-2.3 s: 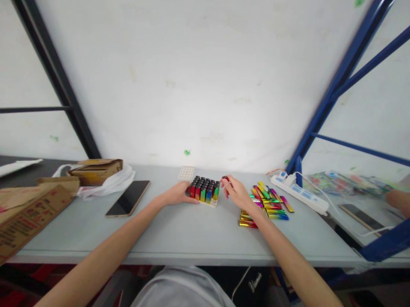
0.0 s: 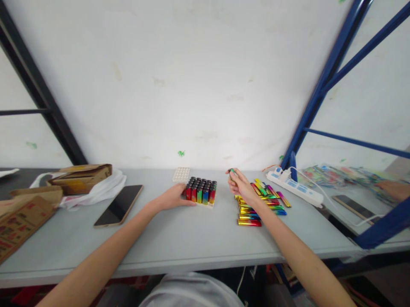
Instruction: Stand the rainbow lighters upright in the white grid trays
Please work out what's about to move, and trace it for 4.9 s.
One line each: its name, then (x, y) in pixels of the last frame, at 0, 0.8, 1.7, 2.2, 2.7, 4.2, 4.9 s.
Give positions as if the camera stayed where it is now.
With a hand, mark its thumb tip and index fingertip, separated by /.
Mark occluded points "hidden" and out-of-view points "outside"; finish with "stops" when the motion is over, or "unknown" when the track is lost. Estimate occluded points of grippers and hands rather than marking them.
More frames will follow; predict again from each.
white grid tray full of lighters: (200, 195) (200, 195) (200, 195) (200, 195) hidden (215, 174) (215, 174)
white grid tray: (181, 174) (181, 174) (181, 174) (181, 174) (181, 174) (214, 199) (214, 197)
green rainbow lighter: (231, 171) (229, 183) (213, 196) (211, 198) hidden hidden hidden
right hand: (230, 173)/(227, 176) (222, 182)/(230, 190) (211, 196)/(219, 202) (217, 194)/(226, 200) (249, 198)/(246, 195) (215, 173)/(219, 184) (215, 178)/(222, 187)

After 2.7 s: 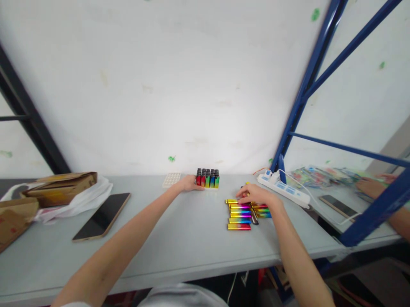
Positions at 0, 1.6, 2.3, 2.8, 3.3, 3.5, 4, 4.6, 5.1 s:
white grid tray: (172, 179) (204, 205) (203, 203) (205, 206) (205, 211) (206, 208) (202, 206) stops
gold rainbow lighter: hidden (207, 182) (210, 186) (200, 193) (196, 194) (191, 195) stops
blue-green rainbow lighter: hidden hidden hidden hidden hidden hidden (228, 193) (213, 182) (212, 186)
right hand: (240, 202)/(237, 199) (205, 179)/(210, 190) (205, 183)/(212, 192) (199, 186)/(204, 193) (194, 199)/(201, 200) (211, 190)/(211, 188) (233, 196)/(232, 193) (215, 174)/(213, 175) (204, 183)/(211, 192)

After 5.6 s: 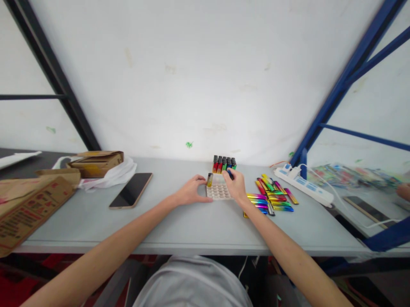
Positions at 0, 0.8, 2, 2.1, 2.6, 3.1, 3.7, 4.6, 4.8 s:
blue-green rainbow lighter: (231, 175) (218, 183) (209, 180) stops
magenta-gold rainbow lighter: hidden hidden hidden hidden (238, 168) (226, 176) (228, 175) (220, 176) (218, 184)
right hand: (224, 171)/(229, 180) (214, 176)/(220, 183) (253, 193)/(250, 190) (253, 196)/(250, 193) (238, 169)/(235, 170) (224, 168)/(222, 177) (221, 173)/(226, 181) (216, 176)/(220, 182) (214, 179)/(220, 186)

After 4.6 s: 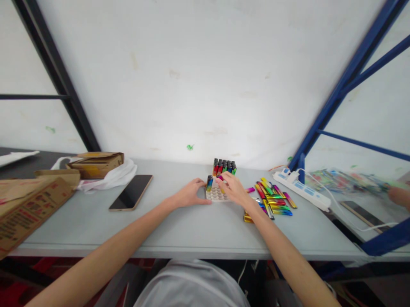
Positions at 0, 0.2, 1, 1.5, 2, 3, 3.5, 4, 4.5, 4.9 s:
magenta-gold rainbow lighter: (220, 179) (219, 187) (210, 186) stops
magenta-gold rainbow lighter: hidden hidden hidden hidden hidden (237, 164) (231, 177) (229, 179) (222, 181) (213, 190)

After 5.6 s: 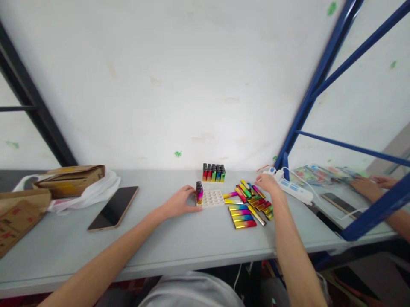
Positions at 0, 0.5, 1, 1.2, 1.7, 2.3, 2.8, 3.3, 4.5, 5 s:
purple-gold rainbow lighter: (258, 182) (247, 175) (221, 184) (215, 187) (216, 188) (205, 195) (201, 200) (191, 202) stops
silver-gold rainbow lighter: hidden hidden hidden hidden hidden hidden hidden hidden (246, 181) (236, 174)
right hand: (255, 183)/(255, 183) (244, 171)/(243, 171) (216, 180)/(221, 190) (213, 186)/(217, 195) (212, 185)/(217, 194) (204, 190)/(211, 198) (200, 199)/(204, 202) (208, 194)/(213, 197) (250, 185)/(247, 179) (237, 170)/(237, 168)

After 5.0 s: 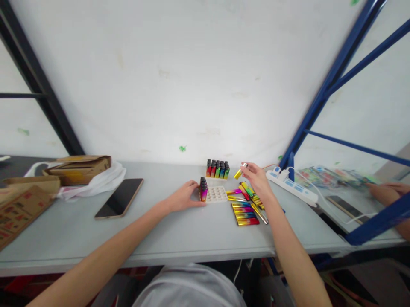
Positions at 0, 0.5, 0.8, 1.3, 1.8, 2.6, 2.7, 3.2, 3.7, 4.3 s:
silver-gold rainbow lighter: (240, 171) (223, 168) (219, 174) (220, 178) (218, 180) (208, 185) stops
yellow-gold rainbow lighter: hidden hidden hidden hidden hidden hidden hidden hidden (247, 179) (226, 176)
right hand: (241, 167)/(242, 164) (226, 162)/(223, 172) (219, 166)/(222, 179) (219, 171)/(221, 183) (216, 171)/(212, 173) (208, 181)/(208, 179) (206, 184)/(206, 182) (235, 180)/(235, 180) (242, 181)/(244, 182) (224, 171)/(222, 175)

